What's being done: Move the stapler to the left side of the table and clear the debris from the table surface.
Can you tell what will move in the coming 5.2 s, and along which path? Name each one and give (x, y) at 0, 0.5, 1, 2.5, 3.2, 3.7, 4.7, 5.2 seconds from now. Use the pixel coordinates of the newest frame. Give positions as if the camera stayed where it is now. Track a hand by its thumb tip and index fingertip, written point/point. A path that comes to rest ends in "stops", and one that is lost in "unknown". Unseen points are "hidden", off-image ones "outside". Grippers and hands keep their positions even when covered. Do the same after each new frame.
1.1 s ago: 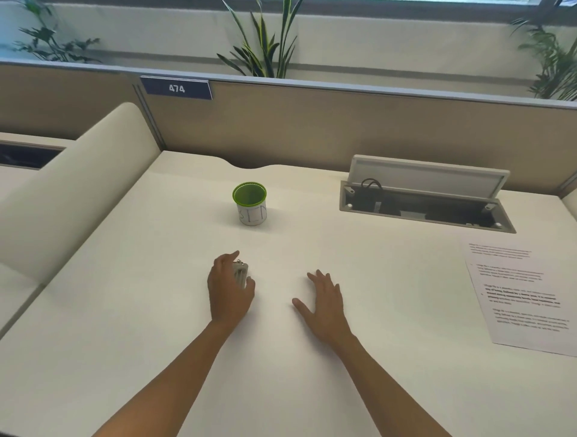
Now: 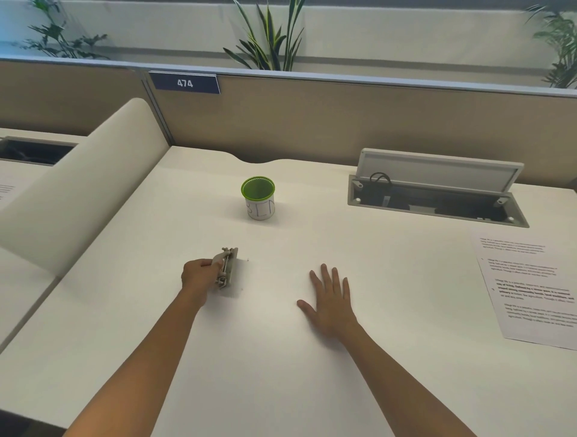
grey metal stapler: (225, 268) (228, 267) (232, 269) (214, 259) stops
left hand: (220, 264)/(220, 266) (224, 261)/(225, 265) (227, 265)/(235, 268) (243, 292)/(239, 287) (237, 293)/(238, 295) (229, 291)/(232, 292) (251, 183)/(253, 184) (243, 185)/(247, 181)
right hand: (300, 298)/(314, 270) (299, 299)/(314, 270) (300, 299)/(314, 270) (299, 299)/(314, 271) (289, 289)/(298, 270) (248, 264)/(251, 258) (289, 259)/(286, 256) (287, 258)/(285, 256)

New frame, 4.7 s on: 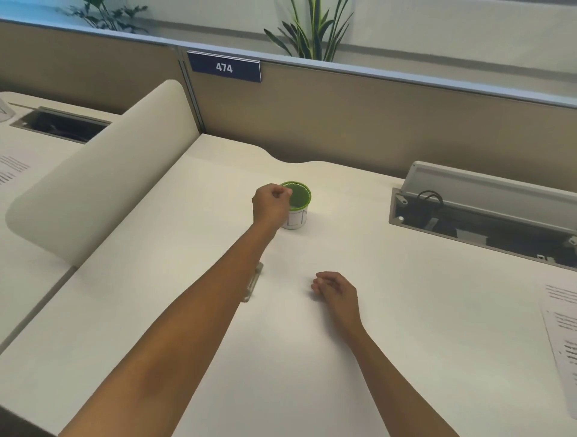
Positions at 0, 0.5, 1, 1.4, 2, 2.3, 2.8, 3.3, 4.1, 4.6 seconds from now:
left hand: (288, 191)/(290, 193) (279, 192)/(283, 188) (275, 260)/(282, 246) (280, 259)/(279, 241) (280, 260)/(281, 242) (281, 260)/(280, 242) (281, 260)/(281, 242) (281, 259)/(281, 241) (250, 293)/(249, 267) (246, 291)/(253, 266)
right hand: (320, 281)/(317, 278) (318, 279)/(316, 277) (307, 285)/(304, 283) (313, 204)/(307, 201) (302, 247)/(300, 249) (293, 276)/(293, 274) (297, 274)/(294, 276) (309, 193)/(301, 193) (315, 302)/(312, 294) (318, 323)/(312, 312)

